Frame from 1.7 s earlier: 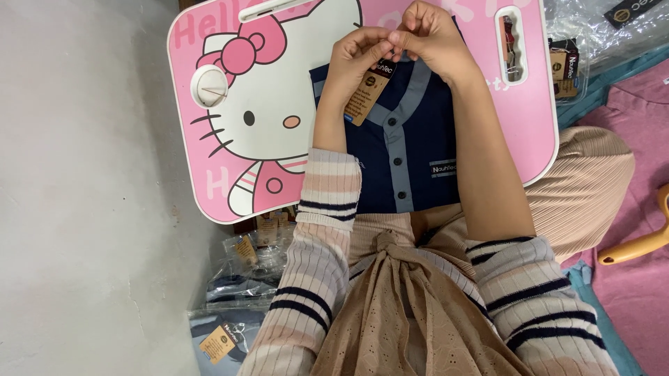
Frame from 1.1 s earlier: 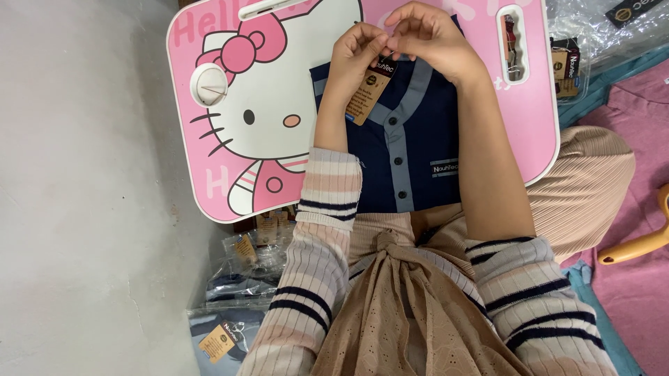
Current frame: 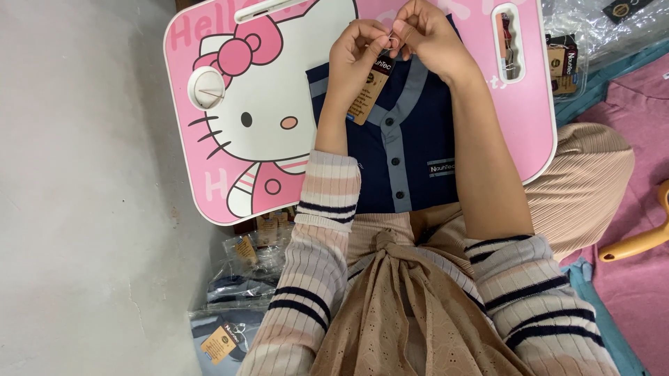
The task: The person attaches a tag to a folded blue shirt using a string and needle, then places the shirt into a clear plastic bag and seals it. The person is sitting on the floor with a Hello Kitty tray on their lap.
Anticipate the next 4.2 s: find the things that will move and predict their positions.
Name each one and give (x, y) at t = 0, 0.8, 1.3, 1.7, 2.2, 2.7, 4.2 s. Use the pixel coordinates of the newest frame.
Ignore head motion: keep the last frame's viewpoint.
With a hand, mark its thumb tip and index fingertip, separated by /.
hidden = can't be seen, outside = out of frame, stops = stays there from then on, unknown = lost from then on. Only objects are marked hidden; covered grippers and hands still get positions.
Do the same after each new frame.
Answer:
right hand: (394, 25)/(396, 26) (395, 39)/(394, 24) (394, 44)/(395, 29) (388, 40)/(394, 33) (390, 44)/(389, 37) stops

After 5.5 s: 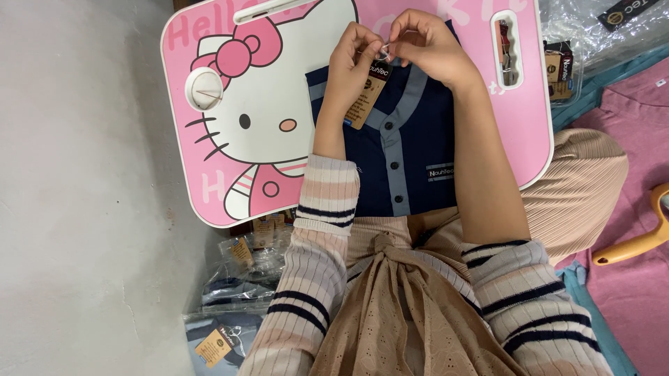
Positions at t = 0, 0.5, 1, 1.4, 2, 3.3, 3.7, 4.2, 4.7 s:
brown cardboard hang tag with string: (367, 97) (366, 98) (365, 98) (365, 98) (365, 96) (366, 39) stops
clear plastic bag: (606, 32) (606, 32) (606, 32) (606, 32) (606, 32) (606, 32) (606, 32) outside outside
left hand: (379, 45)/(378, 45) (377, 41)/(376, 42) (375, 41)/(376, 40) (372, 39)/(372, 39) (364, 35)/(366, 33) (346, 44)/(348, 21) (418, 142)/(389, 98) (406, 141)/(386, 97) (402, 143)/(382, 100)
right hand: (392, 50)/(392, 40) (390, 50)/(386, 45) (381, 56)/(388, 45) (384, 46)/(389, 43) (399, 48)/(399, 45) (429, 19)/(415, 15) outside (641, 21)/outside outside

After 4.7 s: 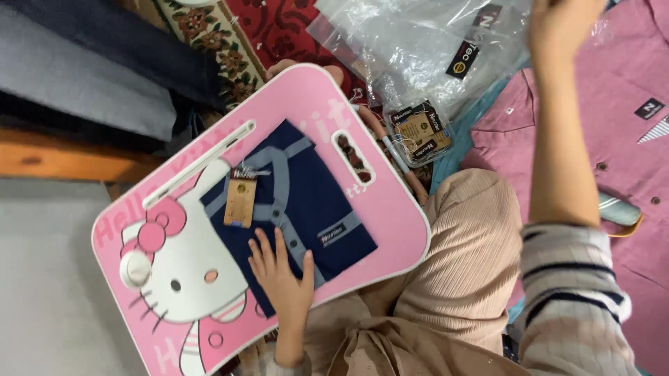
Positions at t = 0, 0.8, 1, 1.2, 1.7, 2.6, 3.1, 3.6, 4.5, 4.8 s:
folded navy blue shirt: (287, 214) (287, 214) (287, 214) (287, 214) (287, 214) (330, 211) (321, 195) (332, 178) (316, 247) (325, 253)
brown cardboard hang tag with string: (240, 198) (240, 198) (240, 198) (240, 198) (240, 198) (293, 183) (289, 180) (317, 148) hidden hidden
clear plastic bag: (450, 47) (284, 238) (283, 232) (289, 208) (276, 229) (230, 261) (196, 273) (192, 270) (180, 302) (172, 325)
left hand: (310, 253)/(277, 228) (234, 264)/(219, 227) (231, 238)/(228, 205) (238, 218)/(209, 205) (213, 260)/(194, 249) (331, 251)/(293, 218) (247, 276)/(248, 241) (250, 276)/(249, 236) (241, 297)/(228, 271) (237, 330)/(225, 297)
right hand: outside (335, 303)/(334, 273) (317, 263)/(316, 213) (316, 217)/(323, 170) (337, 203)/(328, 161) (375, 279)/(346, 254) (337, 195)/(335, 177) (333, 191)/(349, 151) (346, 280)/(335, 265) (354, 290)/(339, 271)

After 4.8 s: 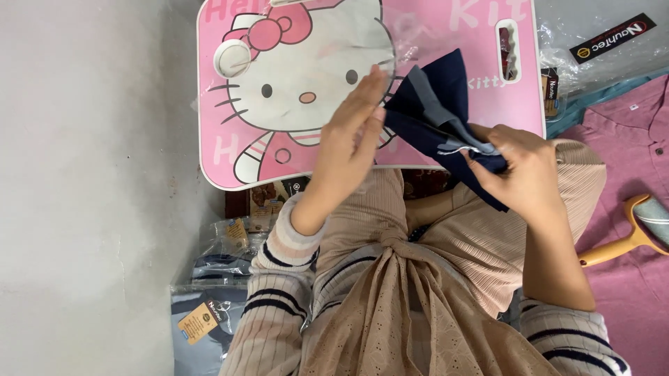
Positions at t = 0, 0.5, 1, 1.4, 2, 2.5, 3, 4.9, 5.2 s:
folded navy blue shirt: (441, 121) (415, 98) (387, 69) (392, 76) (387, 98) (361, 73) (368, 81) (214, 286) (206, 370)
brown cardboard hang tag with string: hidden hidden hidden (377, 99) (381, 83) (356, 52) (362, 58) hidden hidden
clear plastic bag: (324, 78) (420, 93) (418, 89) (386, 86) (389, 93) (381, 86) (394, 110) (207, 295) (205, 364)
left hand: (383, 113)/(389, 77) (482, 161)/(492, 117) (495, 197)/(516, 154) (469, 186)/(481, 142) (460, 185)/(477, 155) (461, 202)/(472, 164) (343, 96)/(327, 60) (186, 268)/(182, 269) (253, 281)/(252, 274)
right hand: (471, 151)/(471, 126) (468, 142)/(467, 142) (407, 87)/(418, 67) (377, 140)/(397, 62) (384, 141)/(399, 83) (357, 102)/(377, 50) (551, 170)/(577, 134) (367, 234)/(357, 221) outside/(293, 373)

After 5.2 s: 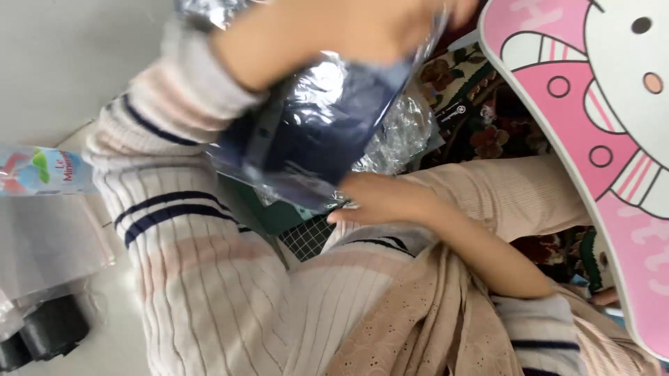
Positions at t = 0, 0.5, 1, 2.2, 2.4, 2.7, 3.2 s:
folded navy blue shirt: (308, 115) (275, 70) (261, 60) hidden hidden hidden hidden
brown cardboard hang tag with string: hidden (292, 70) (279, 65) hidden hidden hidden hidden
clear plastic bag: (314, 110) (288, 77) (271, 63) hidden hidden hidden hidden
yellow lint roller: hidden hidden hidden outside outside (434, 370) (452, 361)
left hand: (410, 99)/(414, 93) (365, 121)/(377, 111) (496, 223)/(498, 226) (536, 347)/(565, 361) (563, 359)/(562, 355) (561, 345)/(557, 344) (564, 374)/(569, 370)
right hand: (322, 217)/(334, 196) (419, 163)/(416, 133) (518, 202)/(523, 173) outside (431, 375)/outside (408, 366)/(416, 364) outside

